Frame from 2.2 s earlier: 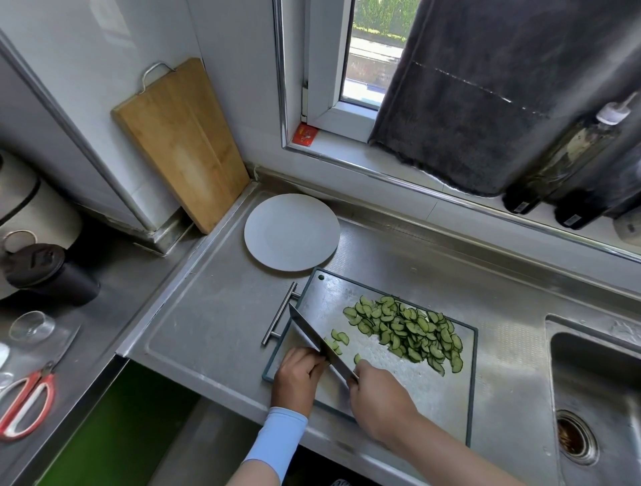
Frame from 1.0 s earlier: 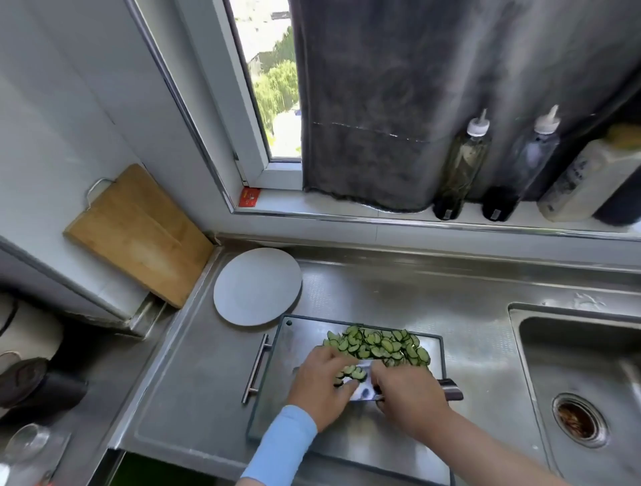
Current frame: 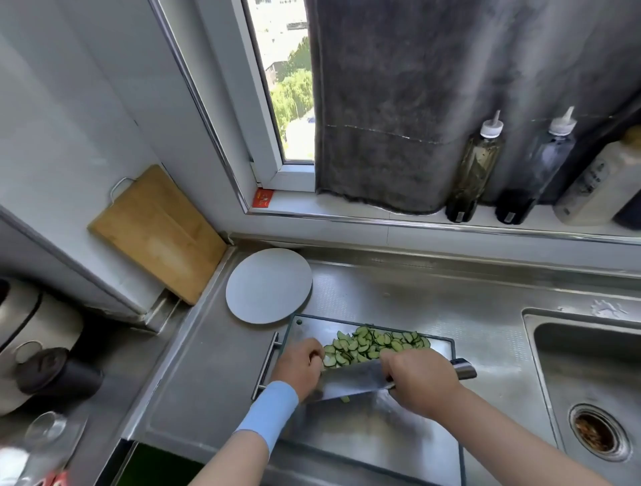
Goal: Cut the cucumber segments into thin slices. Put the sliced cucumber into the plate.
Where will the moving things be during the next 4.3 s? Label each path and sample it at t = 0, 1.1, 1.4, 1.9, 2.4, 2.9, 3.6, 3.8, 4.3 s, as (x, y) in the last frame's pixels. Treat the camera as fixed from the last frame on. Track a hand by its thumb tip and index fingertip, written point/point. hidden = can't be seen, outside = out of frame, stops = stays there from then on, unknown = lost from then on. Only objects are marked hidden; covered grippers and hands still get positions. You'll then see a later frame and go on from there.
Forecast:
steel cleaver: (361, 379) (395, 354) (485, 384) (467, 396) (425, 400) (410, 388) (286, 297) (278, 286) (279, 281)
pile of cucumber slices: (373, 345) (373, 345) (362, 353) (361, 356) (362, 360) (355, 357) (292, 278) (282, 273) (261, 280)
left hand: (313, 358)/(324, 362) (329, 325)/(344, 315) (415, 359)/(423, 333) (424, 380)/(430, 356) (428, 383)/(419, 338) (410, 368)/(403, 338) (290, 280)/(291, 264) (276, 273)/(282, 263) (272, 282)/(280, 271)
right hand: (399, 374)/(389, 367) (419, 383)/(414, 400) (501, 418)/(495, 441) (482, 431)/(475, 442) (434, 423)/(427, 436) (428, 426)/(428, 427) (297, 318)/(294, 314) (286, 305)/(279, 307) (289, 296)/(282, 303)

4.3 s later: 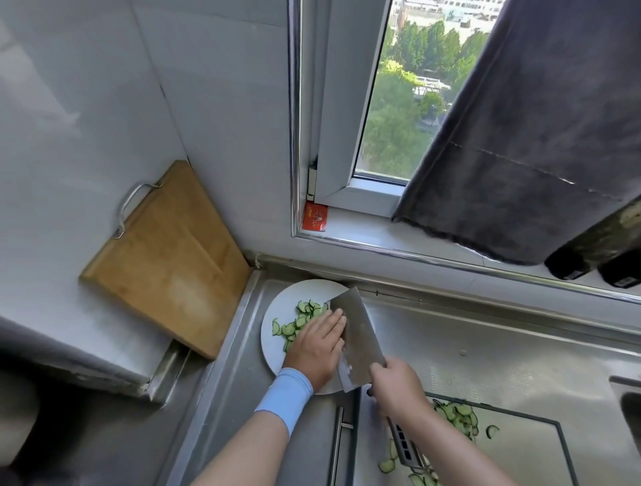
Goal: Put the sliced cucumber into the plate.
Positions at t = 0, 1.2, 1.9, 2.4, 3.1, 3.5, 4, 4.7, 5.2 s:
steel cleaver: (359, 346) (374, 345) (373, 346) (445, 390) outside outside outside (452, 429) (362, 345)
pile of cucumber slices: (303, 323) (313, 327) (317, 329) (313, 334) (313, 334) (313, 334) (313, 334) (313, 334) (326, 319)
left hand: (339, 340)/(342, 320) (335, 344)/(327, 315) (332, 342)/(326, 307) (385, 365)/(378, 334) (506, 461)/(495, 424) (490, 445)/(463, 399) (506, 466)/(472, 409) (449, 385)/(428, 340) (348, 314)/(341, 288)
right hand: (376, 370)/(370, 381) (398, 374)/(399, 387) (397, 373)/(396, 388) (473, 424)/(473, 448) outside outside outside (462, 467)/outside (371, 372)/(373, 379)

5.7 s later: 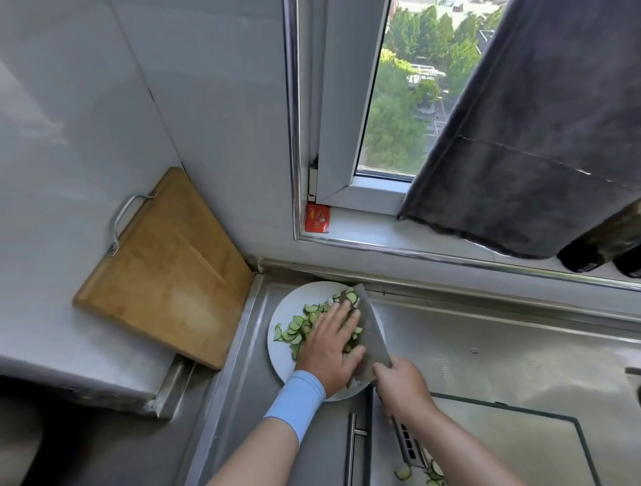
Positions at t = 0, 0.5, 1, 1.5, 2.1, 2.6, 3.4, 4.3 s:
steel cleaver: (371, 346) (373, 355) (374, 352) (382, 341) (384, 350) (477, 409) outside (452, 459)
pile of cucumber slices: (319, 326) (309, 330) (305, 330) (328, 334) (326, 337) stops
left hand: (360, 343)/(356, 307) (365, 330)/(365, 297) (348, 335)/(345, 312) (332, 340)/(322, 307) (332, 349)/(315, 309) (406, 413)/(406, 379) (487, 484)/(439, 416) (460, 439)/(436, 387)
right hand: (378, 370)/(376, 381) (380, 377)/(380, 390) (391, 378)/(390, 392) (403, 368)/(402, 384) (405, 379)/(403, 395) (505, 449)/(503, 469) outside outside

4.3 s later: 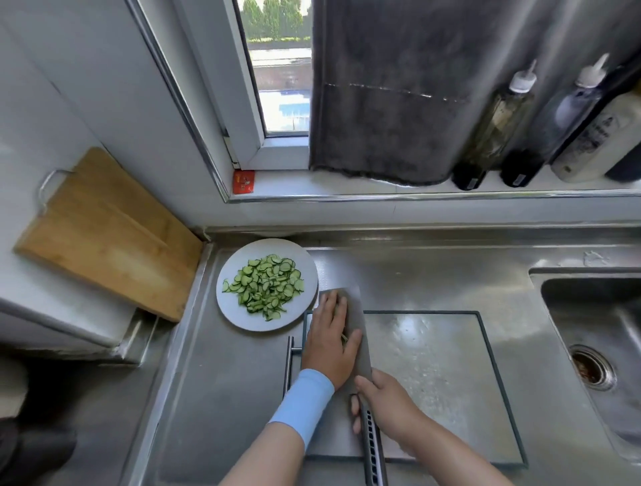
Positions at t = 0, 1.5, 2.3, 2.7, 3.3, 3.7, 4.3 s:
steel cleaver: (356, 346) (327, 280) (487, 361) (437, 383) (361, 379) (387, 376) (392, 363)
left hand: (357, 327)/(342, 295) (279, 290)/(290, 278) (385, 352)/(376, 320) (329, 373)/(316, 344) (358, 381)/(345, 342) (351, 342)/(361, 319) (370, 309)/(369, 309)
right hand: (360, 379)/(356, 392) (341, 302)/(336, 310) (515, 393)/(513, 412) (456, 417)/(452, 437) (370, 411)/(362, 433) (413, 380)/(425, 392) (442, 353)/(421, 344)

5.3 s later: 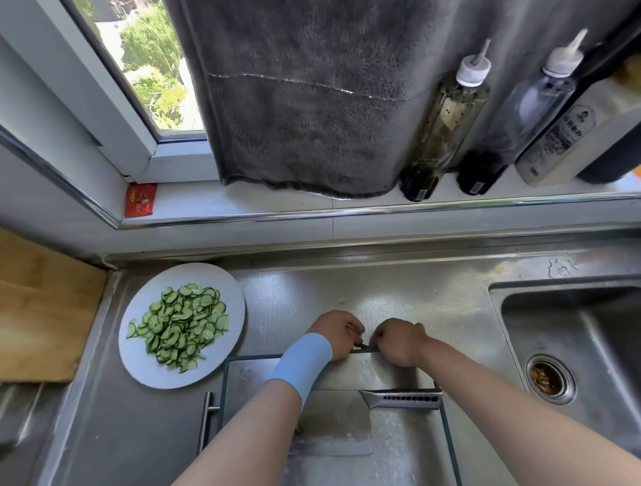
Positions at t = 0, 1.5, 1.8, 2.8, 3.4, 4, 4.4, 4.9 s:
steel cleaver: (340, 419) (378, 481) outside outside outside outside outside (315, 447)
left hand: (346, 335)/(365, 333) (331, 453)/(354, 428) outside outside outside outside outside/(402, 453) outside/(275, 485)
right hand: (380, 341)/(371, 349) outside outside outside outside outside outside (364, 484)/(358, 450)

